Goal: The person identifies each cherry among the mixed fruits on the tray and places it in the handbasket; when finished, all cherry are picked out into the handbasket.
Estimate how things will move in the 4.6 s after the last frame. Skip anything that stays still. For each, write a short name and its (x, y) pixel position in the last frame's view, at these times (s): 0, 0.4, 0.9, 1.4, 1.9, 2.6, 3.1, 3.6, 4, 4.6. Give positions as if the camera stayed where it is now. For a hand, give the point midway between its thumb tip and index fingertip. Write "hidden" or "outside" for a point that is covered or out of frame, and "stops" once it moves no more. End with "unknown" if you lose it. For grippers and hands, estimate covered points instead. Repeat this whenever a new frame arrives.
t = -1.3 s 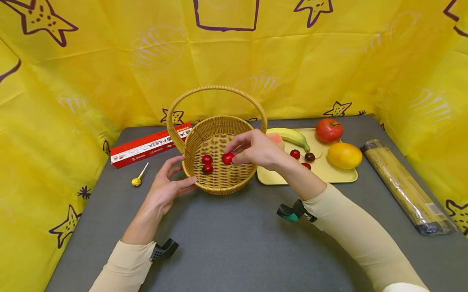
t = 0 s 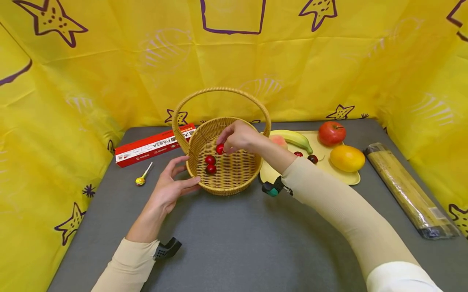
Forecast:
bright red cherry: (220, 149) (214, 149) (206, 154) (202, 156) (200, 158) (200, 161) stops
right hand: (219, 148) (212, 149) (204, 153) (199, 154) (197, 156) (195, 157) (196, 155) (198, 156) (204, 155) (223, 157)

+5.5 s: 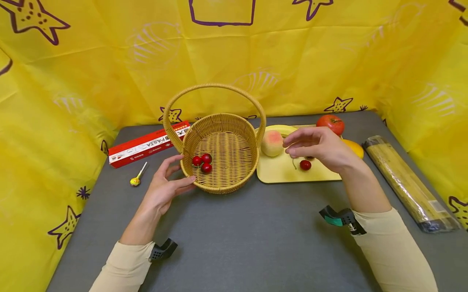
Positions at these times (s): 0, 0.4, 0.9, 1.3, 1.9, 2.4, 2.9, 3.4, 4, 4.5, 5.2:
right hand: (286, 148) (299, 153) (305, 155) (306, 157) (304, 161) (303, 163) (300, 166) (300, 166) (300, 165) (300, 163) (296, 160)

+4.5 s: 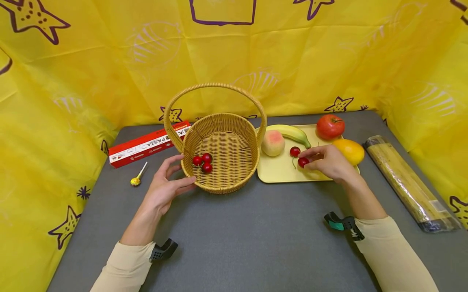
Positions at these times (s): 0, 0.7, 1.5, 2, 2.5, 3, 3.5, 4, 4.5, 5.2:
deep red cherry: (303, 162) (299, 160) (294, 158) (285, 158) (274, 159) (262, 158) (248, 155) (233, 151) (220, 146) (210, 141)
right hand: (301, 163) (296, 160) (291, 158) (283, 158) (271, 159) (258, 158) (243, 156) (228, 152) (215, 147) (205, 141)

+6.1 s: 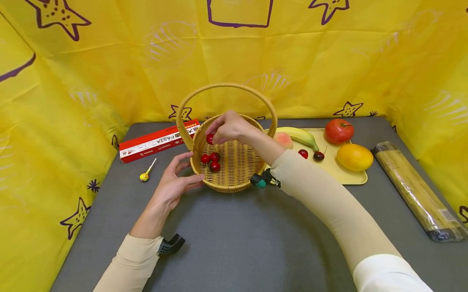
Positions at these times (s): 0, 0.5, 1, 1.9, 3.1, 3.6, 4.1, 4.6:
deep red cherry: (211, 139) (207, 137) (205, 140) (205, 145) (206, 151) stops
right hand: (208, 139) (203, 138) (201, 140) (201, 145) (201, 147) (202, 147) (207, 150) (215, 151)

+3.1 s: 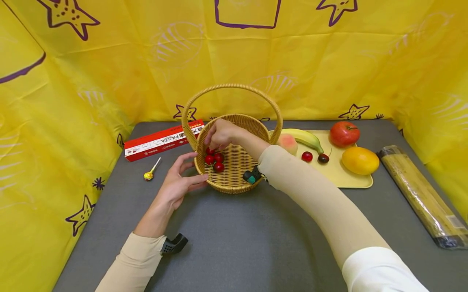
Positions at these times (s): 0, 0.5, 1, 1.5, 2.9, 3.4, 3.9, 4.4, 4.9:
right hand: (205, 147) (207, 147) (212, 150) (220, 151) (268, 154) (290, 146) (301, 143) (306, 142) (306, 141)

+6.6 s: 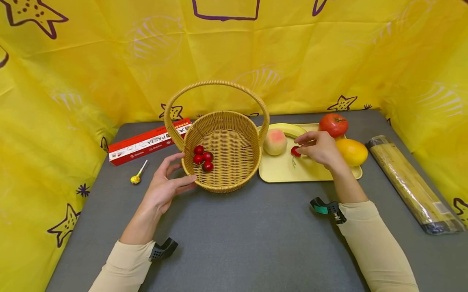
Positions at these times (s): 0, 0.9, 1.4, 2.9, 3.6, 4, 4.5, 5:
red cherry with green stem: (295, 151) (293, 154) (294, 155) (293, 151) (292, 149) (290, 147) (286, 145) (272, 147)
right hand: (295, 147) (290, 156) (291, 157) (291, 152) (290, 150) (288, 148) (285, 146) (271, 147)

